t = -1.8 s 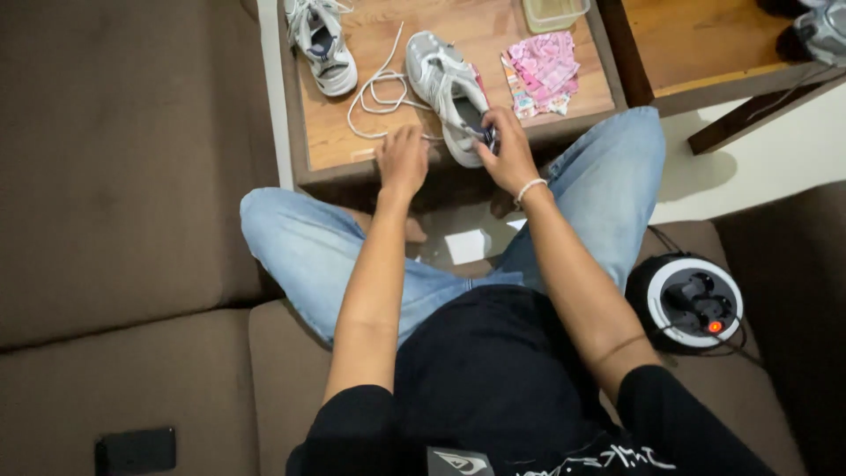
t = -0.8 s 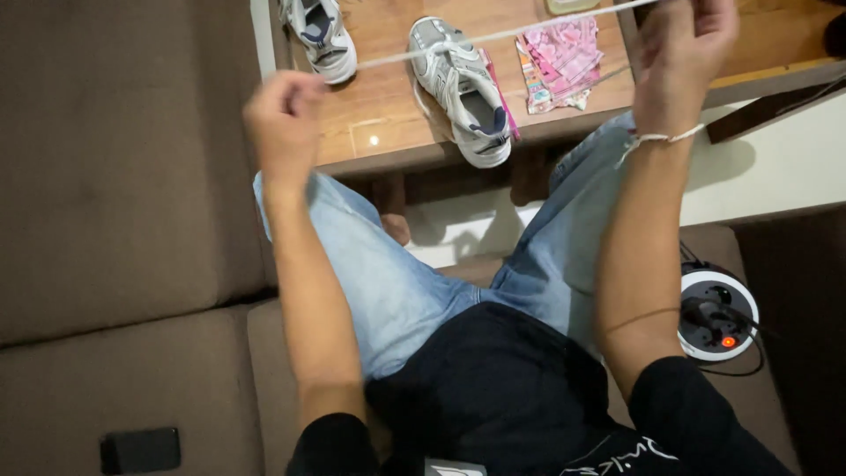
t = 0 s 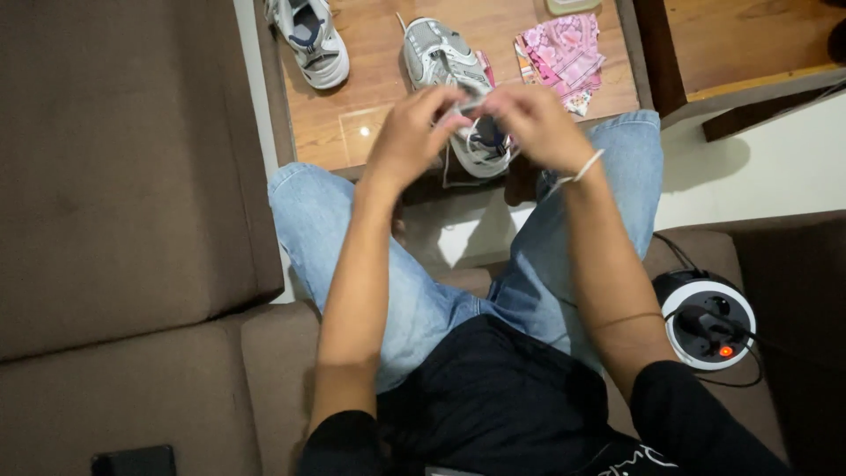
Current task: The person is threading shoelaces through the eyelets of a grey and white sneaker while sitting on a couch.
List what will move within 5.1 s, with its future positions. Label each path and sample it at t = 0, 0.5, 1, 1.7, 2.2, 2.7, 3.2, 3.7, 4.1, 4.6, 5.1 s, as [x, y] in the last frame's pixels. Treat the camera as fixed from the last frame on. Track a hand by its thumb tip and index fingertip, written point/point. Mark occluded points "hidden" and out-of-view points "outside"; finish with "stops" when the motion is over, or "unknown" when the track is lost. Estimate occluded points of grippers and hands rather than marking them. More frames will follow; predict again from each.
grey and white sneaker: [453, 87] [453, 87] [439, 57] [445, 96] [445, 103] [447, 105] [447, 106] [447, 108] [447, 106] [444, 123] [451, 125]
white shoelace: [465, 116] [487, 113] [458, 151] [522, 145] [459, 59] [437, 66] [438, 64] [432, 74] [427, 82] [400, 90] [404, 75]
left hand: [469, 122]/[469, 104] [442, 72]/[455, 68] [466, 95]/[460, 74] [407, 90]/[418, 83] [409, 92]/[419, 76] [415, 92]/[429, 68] [419, 95]/[430, 64] [429, 73]/[430, 74] [412, 77]/[416, 78] [349, 74]/[361, 76] [353, 68]/[339, 65]
right hand: [485, 103]/[474, 115] [488, 46]/[480, 41] [459, 68]/[467, 89] [547, 20]/outside [467, 56]/[464, 57] [445, 72]/[442, 72] [446, 75]/[441, 74] [436, 76]/[436, 77] [442, 98]/[450, 103] [437, 119]/[442, 124] [440, 108]/[443, 112]

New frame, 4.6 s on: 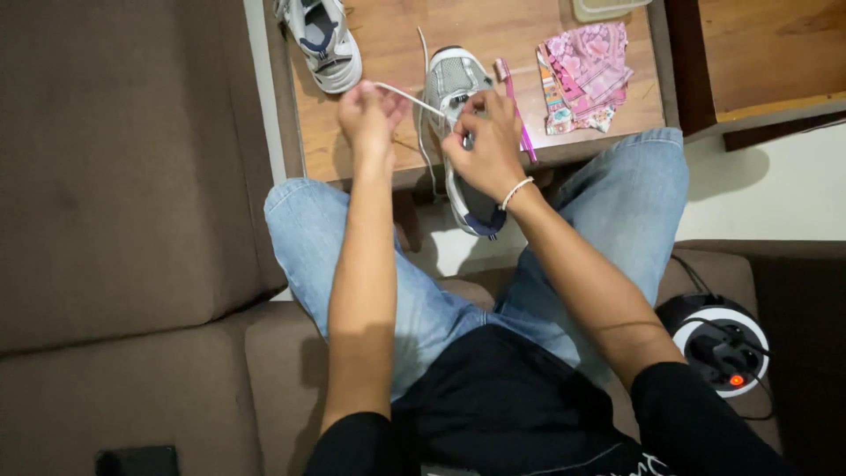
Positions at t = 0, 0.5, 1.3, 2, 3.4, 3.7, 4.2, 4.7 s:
white shoelace: [415, 100] [421, 89] [385, 105] [451, 121] [482, 121] [452, 110] [531, 121] [463, 116]
left hand: [363, 84]/[376, 86] [369, 82]/[354, 78] [328, 91]/[323, 81] [452, 129]/[452, 119] [468, 126]/[466, 115] [327, 66]/[333, 62] [488, 133]/[441, 93] [480, 150]/[446, 127]
right hand: [454, 138]/[460, 144] [458, 126]/[460, 130] [455, 122]/[456, 134] [464, 125]/[461, 97] [497, 130]/[501, 137] [510, 112]/[516, 126] [587, 36]/[577, 46] [464, 111]/[496, 57]

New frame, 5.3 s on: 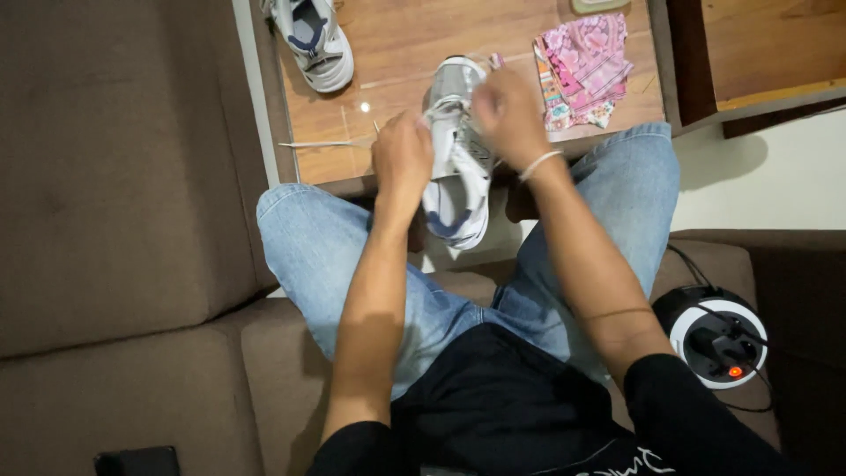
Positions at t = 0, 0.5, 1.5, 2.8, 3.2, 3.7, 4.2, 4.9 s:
grey and white sneaker: [457, 151] [461, 154] [461, 130] [455, 135] stops
white shoelace: [449, 103] [439, 115] [488, 95] [446, 87] [439, 92] [432, 93] [398, 92] [414, 97]
left hand: [416, 126]/[420, 131] [434, 124]/[435, 127] [418, 120]/[426, 98] [422, 110]/[429, 102] [428, 107]/[434, 102] [425, 92]/[428, 82] [321, 80]/[325, 80] [377, 104]/[388, 105]
right hand: [483, 93]/[483, 103] [447, 114]/[444, 109] [544, 81]/[525, 62] [453, 95]/[451, 98] [449, 93]/[446, 97] [441, 94]/[440, 94] [440, 112]/[445, 98] [450, 113]/[454, 121]

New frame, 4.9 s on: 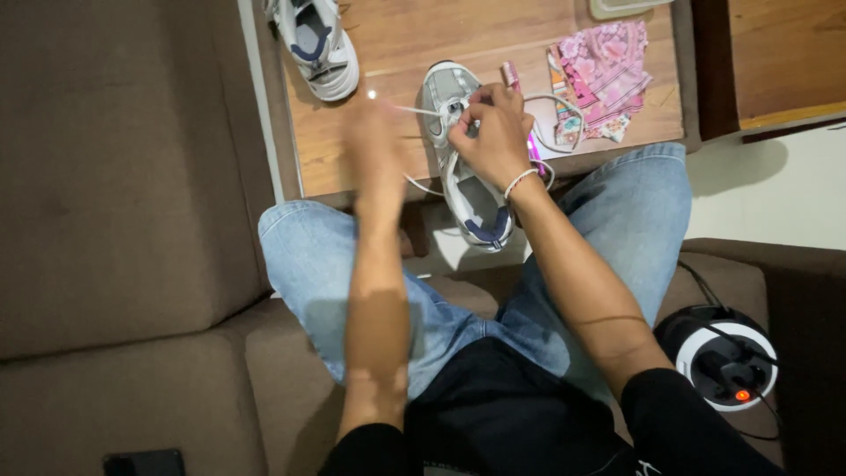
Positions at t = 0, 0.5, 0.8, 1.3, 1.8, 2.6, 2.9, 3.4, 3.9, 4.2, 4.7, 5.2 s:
grey and white sneaker: [461, 156] [471, 154] [470, 154] [478, 156] [465, 156] [476, 163] stops
white shoelace: [420, 111] [377, 105] [428, 105] [477, 101] [492, 86] [468, 151] [459, 141] [464, 90] [395, 110] [473, 101] [459, 124] [450, 116]
left hand: [381, 118]/[393, 119] [447, 116]/[457, 95] [409, 112]/[413, 110] [461, 145]/[471, 95] [421, 104]/[433, 92] [445, 132]/[461, 118] [422, 103]/[381, 69] [477, 119]/[484, 109] [316, 80]/[326, 75] [430, 96]/[389, 83] [455, 132]/[472, 109] [451, 104]/[465, 110]
right hand: [457, 128]/[461, 137] [462, 115]/[467, 123] [457, 116]/[462, 123] [488, 104]/[487, 103] [589, 75]/[580, 91] [495, 130]/[496, 140] [535, 73]/[528, 86] [459, 112]/[453, 101] [540, 91]/[528, 105] [505, 104]/[489, 108] [472, 125]/[462, 120] [477, 150]/[484, 107]

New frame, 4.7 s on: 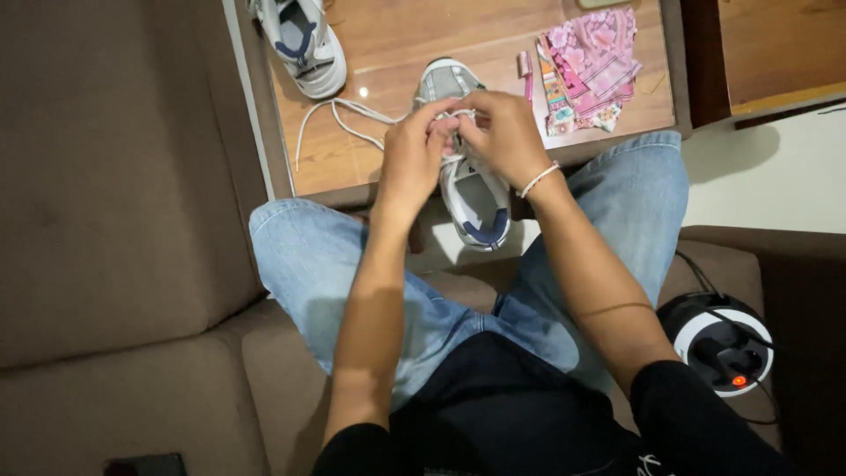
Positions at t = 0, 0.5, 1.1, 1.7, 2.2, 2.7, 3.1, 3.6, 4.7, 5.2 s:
grey and white sneaker: [467, 161] [463, 154] [473, 153] [473, 154] [475, 154] [471, 154] [474, 154] [475, 155] [483, 154] [469, 132]
white shoelace: [447, 116] [437, 109] [458, 101] [388, 114] [389, 114] [386, 113] [386, 112] [382, 111] [492, 102] [434, 119]
left hand: [442, 125]/[459, 101] [438, 96]/[452, 103] [452, 111]/[457, 93] [460, 108]/[461, 107] [460, 107]/[460, 106] [457, 110]/[457, 109] [449, 113]/[459, 90] [451, 112]/[456, 98] [480, 130]/[470, 91] [533, 167]/[493, 151]
right hand: [460, 118]/[450, 113] [466, 143]/[472, 100] [485, 103]/[481, 106] [482, 103]/[475, 105] [481, 102]/[476, 103] [479, 97]/[472, 107] [487, 107]/[472, 95] [478, 103]/[471, 96] [570, 32]/[560, 38] [503, 66]/[497, 48]

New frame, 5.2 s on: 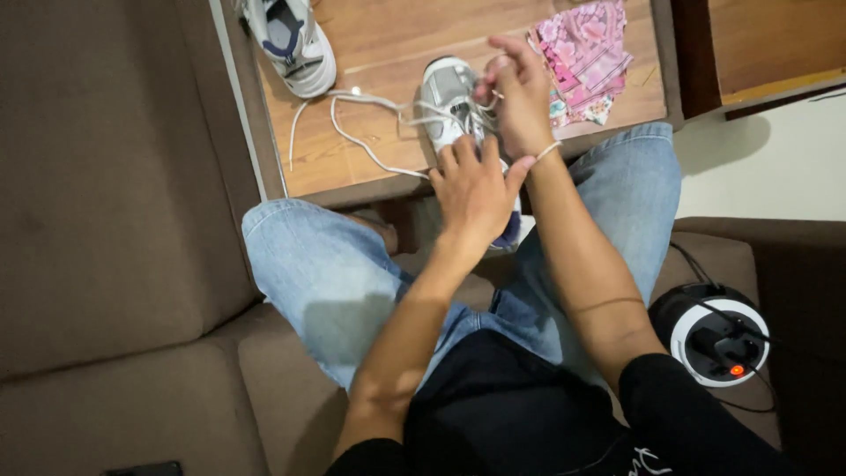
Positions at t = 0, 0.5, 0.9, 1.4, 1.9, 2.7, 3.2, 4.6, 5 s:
grey and white sneaker: [465, 126] [467, 126] [468, 129] [470, 132] [474, 141] [467, 141] [464, 149] [463, 135] [461, 138]
white shoelace: [430, 114] [434, 116] [417, 124] [420, 123] [430, 113] [447, 104] [446, 114] [430, 91] [417, 92]
left hand: [530, 160]/[489, 145] [487, 159]/[486, 131] [486, 149]/[483, 114] [474, 146]/[475, 94] [497, 157]/[460, 129] [493, 162]/[486, 138] [423, 148]/[424, 121] [403, 118]/[398, 106] [369, 117]/[373, 102]
right hand: [498, 60]/[491, 42] [580, 40]/[579, 17] [486, 118]/[488, 109] [639, 9]/[620, 12] [472, 103]/[468, 100] [482, 103]/[468, 57] [475, 112]/[468, 87] [488, 88]/[484, 78] [480, 92]/[480, 80]

